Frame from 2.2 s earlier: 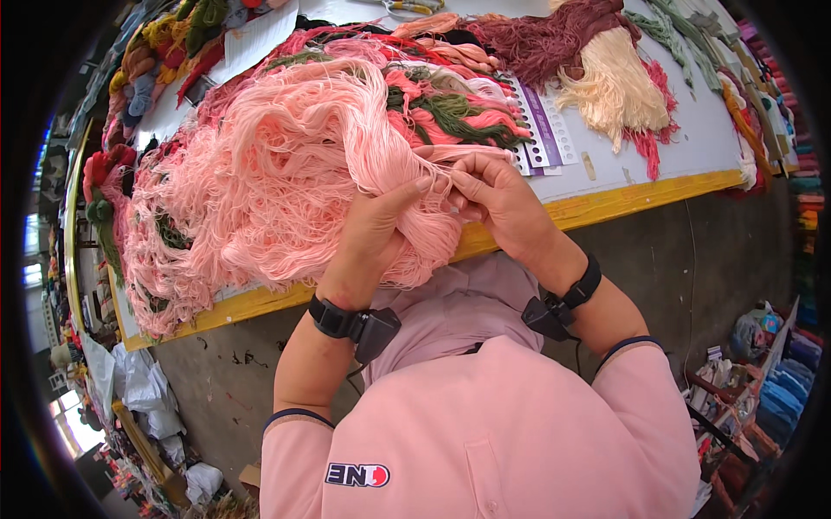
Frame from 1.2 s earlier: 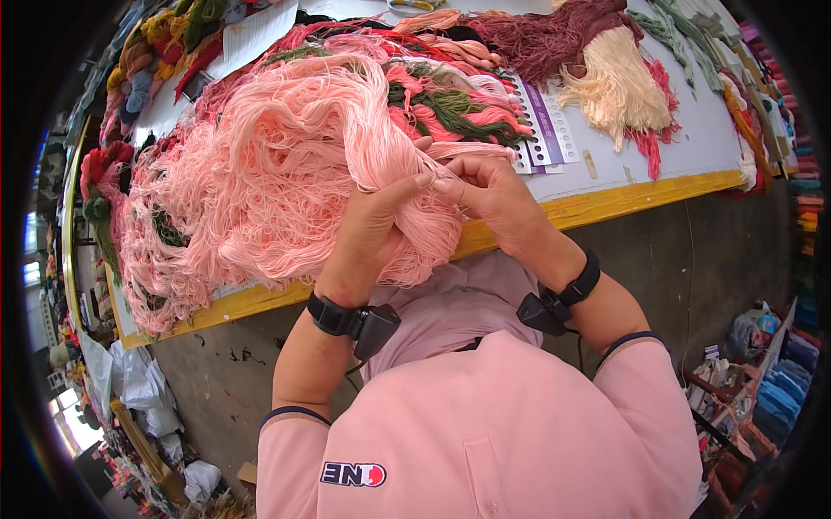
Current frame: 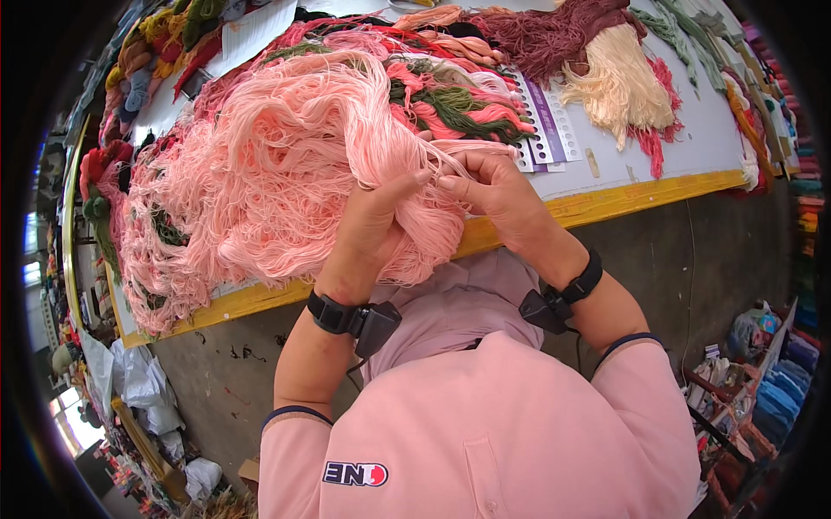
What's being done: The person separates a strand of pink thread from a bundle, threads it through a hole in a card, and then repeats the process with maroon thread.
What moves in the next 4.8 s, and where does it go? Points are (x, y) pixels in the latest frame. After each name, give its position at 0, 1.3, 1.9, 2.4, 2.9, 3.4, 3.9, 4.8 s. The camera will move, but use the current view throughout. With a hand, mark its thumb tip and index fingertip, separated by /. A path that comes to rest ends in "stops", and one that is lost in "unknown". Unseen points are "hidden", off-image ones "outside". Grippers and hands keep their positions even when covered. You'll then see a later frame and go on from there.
light pink thread skein: (366, 143) (370, 144) (369, 144) (373, 144) (374, 143) (370, 145) (244, 190) (445, 94)
strand of light pink thread: (470, 147) (470, 145) (470, 146) (470, 146) (471, 147) (465, 150) (554, 143) (609, 197)
left hand: (427, 171)/(424, 138) (432, 186)/(422, 137) (423, 168)/(423, 140) (434, 178)/(428, 146) (438, 179)/(429, 141) (416, 185)/(425, 169) (158, 188)/(163, 173) (533, 145)/(532, 139)
right hand: (442, 184)/(440, 187) (448, 178)/(454, 186) (440, 183)/(432, 181) (451, 177)/(438, 174) (460, 171)/(465, 180) (468, 175)/(461, 182) (657, 139)/(653, 152) (548, 139)/(551, 141)

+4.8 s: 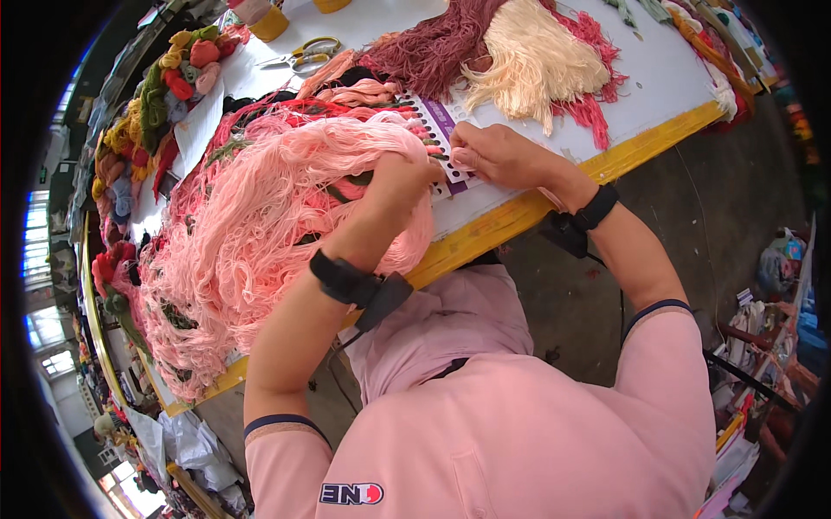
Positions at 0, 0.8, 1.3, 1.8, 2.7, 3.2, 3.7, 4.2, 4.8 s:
light pink thread skein: (344, 153) (343, 152) (365, 150) (378, 170) (350, 152) (359, 150) (258, 219) (340, 154) (151, 254)
strand of light pink thread: (545, 192) (537, 176) (542, 199) (538, 197) (432, 178) (438, 169) (372, 168) (429, 170) (343, 212)
left hand: (444, 168)/(445, 161) (434, 169)/(436, 163) (420, 156)/(430, 151) (451, 196)/(458, 173) (406, 176)/(406, 167) (436, 176)/(434, 160) (229, 165)/(234, 162) (414, 192)/(410, 178) (78, 239)/(110, 178)
right hand: (459, 156)/(467, 155) (454, 165)/(461, 159) (456, 167)/(459, 155) (456, 160)/(463, 157) (448, 174)/(448, 164) (450, 168)/(450, 156) (458, 183)/(453, 155) (440, 190)/(448, 154) (220, 188)/(191, 123)

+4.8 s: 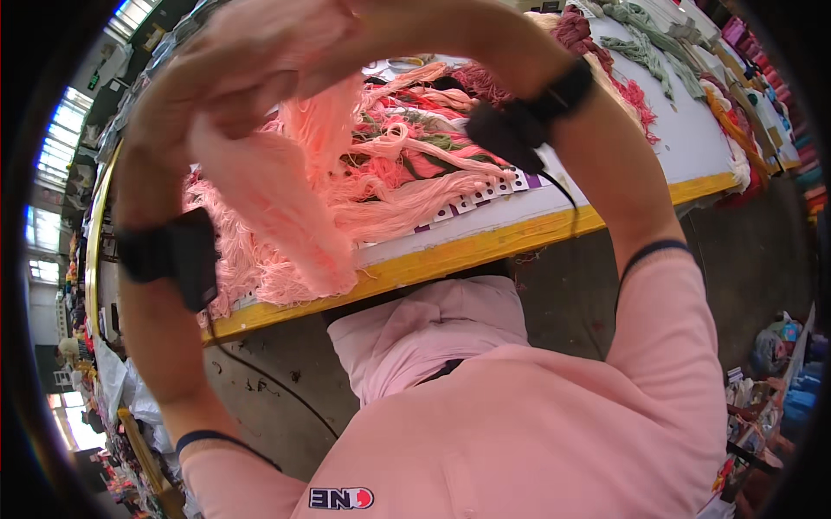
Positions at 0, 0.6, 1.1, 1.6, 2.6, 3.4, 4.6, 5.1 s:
light pink thread skein: (273, 117) (87, 218) (101, 227) (78, 363) (97, 383) (109, 316) (127, 201) (124, 196)
left hand: (242, 44)/(286, 32) (61, 291)/(61, 262) unknown
right hand: (361, 99)/(349, 46) (117, 190)/(124, 176) (70, 242)/(80, 235) (138, 233)/(122, 220) (111, 378)/(115, 376) (100, 315)/(106, 293) (124, 250)/(130, 231) (146, 187)/(144, 184)

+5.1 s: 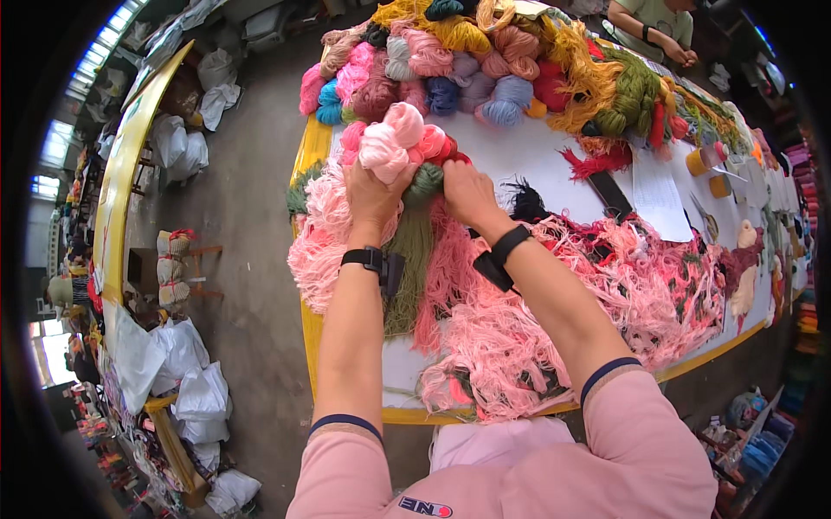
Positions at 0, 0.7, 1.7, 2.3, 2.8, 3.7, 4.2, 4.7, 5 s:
light pink thread skein: (370, 162) (338, 152) hidden (314, 230) stops
maroon thread skein: (743, 259) (743, 259) (737, 256) (758, 287) (735, 356) (689, 367) (713, 380) (551, 364) (452, 343)
left hand: (417, 170)/(386, 151) (525, 202)/(525, 181) (654, 211)/(640, 205) (744, 318)/(751, 282) (716, 366)/(724, 355) (670, 349)/(670, 326) (720, 404)/(715, 391) unknown
right hand: (453, 180)/(451, 172) (580, 357)/(577, 348) (748, 238)/(753, 246) (758, 302)/(764, 283) (727, 372)/(737, 351) (700, 370)/(702, 354) (696, 384)/(695, 373) (647, 336)/(643, 334) (606, 361)/(597, 356)

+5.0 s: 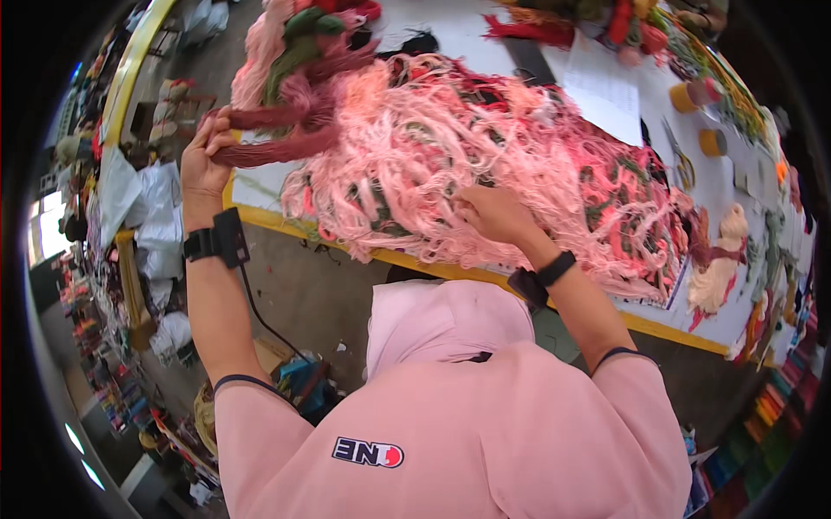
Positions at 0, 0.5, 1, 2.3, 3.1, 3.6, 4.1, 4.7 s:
maroon thread skein: (286, 130) (217, 155) (286, 165) (299, 157) (306, 192) (302, 200) (301, 201) (295, 183)
left hand: (204, 118)/(221, 106) (137, 172)/(151, 154) (338, 240)/(341, 240) (318, 200)/(341, 200) (355, 229)/(364, 210) (354, 235)/(361, 212) (354, 233)/(360, 211) (339, 235)/(347, 231)
right hand: (462, 219)/(456, 211) (348, 249)/(343, 242) (405, 159)/(412, 153) (346, 213)/(351, 203) (373, 228)/(371, 235) (367, 235)/(366, 241) (369, 235)/(367, 238) (372, 241)/(373, 244)

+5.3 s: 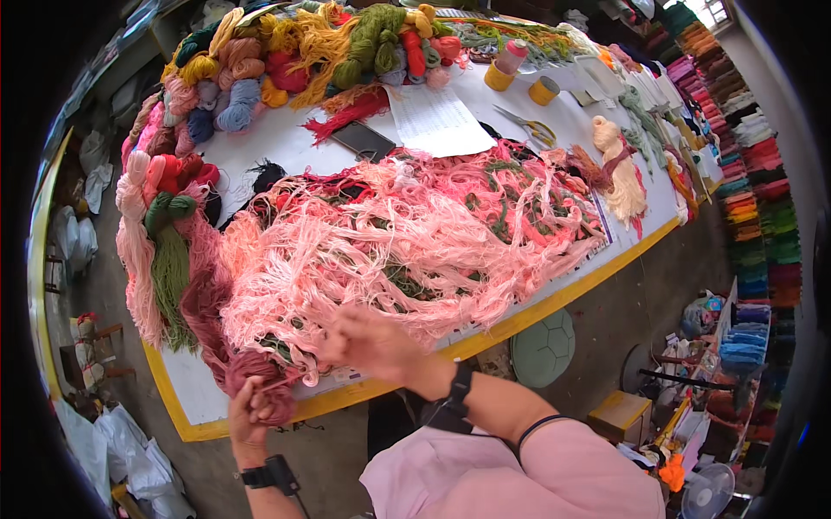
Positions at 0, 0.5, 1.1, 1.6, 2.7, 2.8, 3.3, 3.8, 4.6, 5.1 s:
maroon thread skein: (234, 357) (198, 373) (237, 372) (244, 376) (247, 381) (243, 381) (193, 389) (260, 378) (241, 392) (261, 399)
left hand: (249, 387)/(260, 384) (188, 398)/(190, 395) (322, 394)/(328, 398) (342, 376)/(341, 377) (326, 377)/(328, 379) (338, 382)/(339, 383) (160, 387)/(162, 381) (314, 372)/(333, 363) (209, 404)/(207, 401) (341, 381)/(345, 382)
right hand: (352, 326)/(354, 335) (456, 294)/(452, 293) (663, 207)/(653, 203) (352, 369)/(352, 368) (354, 370)/(356, 368) (352, 372)/(355, 372) (356, 373)/(359, 376) (339, 385)/(342, 385) (444, 305)/(435, 309) (374, 363)/(374, 363)

